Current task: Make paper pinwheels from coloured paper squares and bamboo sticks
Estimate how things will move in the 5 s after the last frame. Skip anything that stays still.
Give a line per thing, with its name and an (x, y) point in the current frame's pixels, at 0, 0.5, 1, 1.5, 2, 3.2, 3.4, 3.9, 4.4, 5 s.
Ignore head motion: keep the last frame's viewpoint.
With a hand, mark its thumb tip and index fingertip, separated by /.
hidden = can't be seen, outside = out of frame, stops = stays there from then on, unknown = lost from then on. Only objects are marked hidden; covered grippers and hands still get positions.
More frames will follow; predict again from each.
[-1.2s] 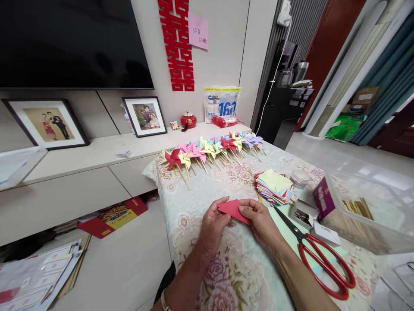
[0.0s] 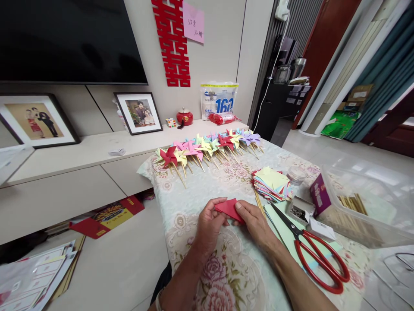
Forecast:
red paper square: (228, 208) (231, 209) (232, 217) (232, 219) (221, 210) (225, 208) (228, 206) (226, 212) (226, 211) (233, 221)
left hand: (228, 213)/(226, 200) (226, 205)/(224, 209) (225, 204)/(227, 214) (229, 207)/(226, 212) (224, 204)/(221, 203) (221, 203)/(222, 201) (224, 205)/(223, 202) (226, 207)/(227, 205) (227, 207)/(225, 200) (235, 215)/(232, 209)
right hand: (234, 203)/(231, 216) (238, 201)/(231, 205) (233, 210)/(233, 204) (235, 212)/(232, 206) (231, 216)/(230, 194) (235, 204)/(233, 202) (238, 203)/(238, 206) (236, 204)/(236, 207) (235, 207)/(236, 207) (243, 204)/(240, 198)

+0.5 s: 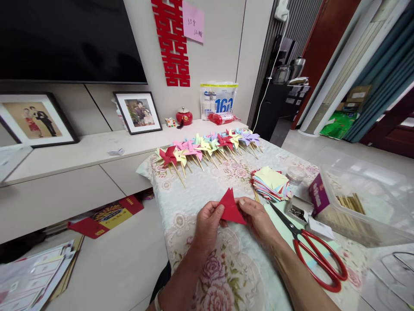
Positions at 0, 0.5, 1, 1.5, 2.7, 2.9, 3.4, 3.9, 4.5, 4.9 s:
red paper square: (230, 209) (232, 217) (231, 218) (221, 210) (224, 208) (227, 206) (225, 211) (225, 211) (233, 221) (236, 202)
left hand: (225, 205)/(223, 209) (224, 204)/(226, 214) (228, 207)/(225, 211) (223, 204)/(220, 202) (220, 203)/(222, 201) (223, 205)/(223, 202) (225, 206)/(226, 205) (226, 206)/(224, 199) (234, 215)/(231, 209) (226, 183)/(229, 189)
right hand: (237, 201)/(230, 205) (232, 210)/(232, 204) (234, 212)/(231, 206) (230, 216)/(230, 194) (234, 204)/(232, 202) (237, 202)/(237, 206) (235, 204)/(235, 207) (234, 207)/(235, 207) (242, 204)/(239, 198) (245, 202)/(244, 196)

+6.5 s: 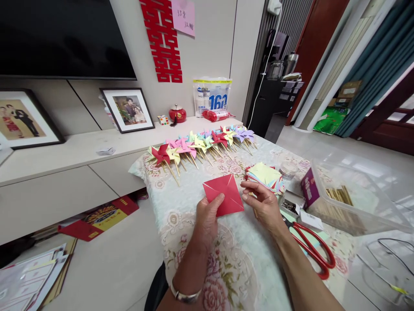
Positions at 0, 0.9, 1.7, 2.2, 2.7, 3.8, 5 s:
red paper square: (224, 194) (225, 194) (228, 195) (230, 195) (229, 196) (230, 217) (236, 201)
left hand: (227, 192)/(224, 190) (229, 195)/(227, 193) (230, 199)/(232, 199) (231, 201)/(232, 201) unknown
right hand: (241, 195)/(242, 185) (234, 205)/(232, 208) (236, 203)/(238, 208) (237, 203)/(238, 207) (235, 202)/(237, 208) (233, 220)/(226, 189) (239, 204)/(240, 178)

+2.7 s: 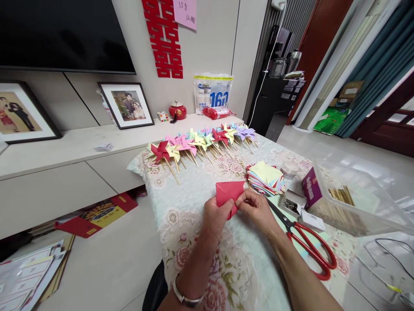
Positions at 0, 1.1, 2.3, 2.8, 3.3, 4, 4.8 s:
red paper square: (230, 194) (232, 216) (238, 200) (238, 198) (234, 201) (234, 202) (219, 198)
right hand: (237, 201)/(239, 207) (235, 219)/(227, 188) (241, 203)/(242, 177) (240, 200)/(243, 177) (236, 203)/(238, 182) (236, 205)/(238, 181) (234, 208)/(228, 208)

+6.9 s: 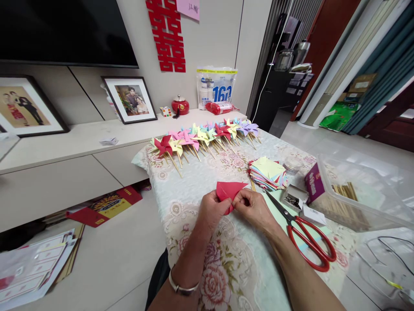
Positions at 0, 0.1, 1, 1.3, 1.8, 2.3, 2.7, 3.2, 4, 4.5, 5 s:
red paper square: (230, 194) (230, 194) (231, 194) (231, 194) (229, 194) (230, 194) (231, 194) (229, 194) (230, 209) stops
left hand: (233, 201)/(231, 200) (232, 201)/(231, 201) (232, 201)/(232, 199) (231, 201)/(231, 200) (232, 200)/(231, 199) (232, 200)/(232, 198) (232, 202)/(232, 199) (231, 202)/(231, 201) (225, 213)/(222, 212) (224, 215)/(221, 214) (233, 211)/(227, 209)
right hand: (237, 203)/(237, 208) (237, 204)/(236, 208) (237, 204)/(237, 208) (237, 204)/(236, 208) (238, 204)/(237, 208) (239, 203)/(237, 208) (239, 203)/(237, 208) (238, 197)/(239, 203) (233, 211)/(224, 188) (235, 213)/(226, 186) (238, 210)/(230, 183)

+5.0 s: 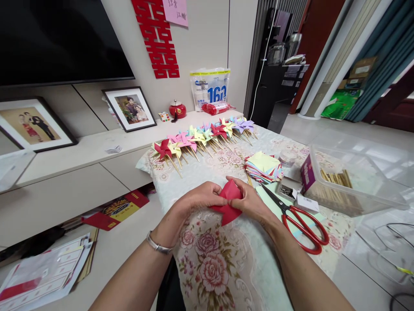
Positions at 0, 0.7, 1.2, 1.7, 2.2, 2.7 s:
red paper square: (228, 202) (230, 192) (225, 192) (216, 190) (218, 190) (220, 191)
left hand: (228, 204)/(222, 203) (235, 195)/(233, 189) (226, 190)/(225, 188) (219, 189)/(217, 190) (220, 191)/(221, 192) (224, 193)/(223, 194)
right hand: (233, 203)/(225, 178) (232, 192)/(233, 172) (232, 187)/(234, 172) (229, 195)/(222, 197) (224, 200)/(226, 203) (224, 197)/(228, 201)

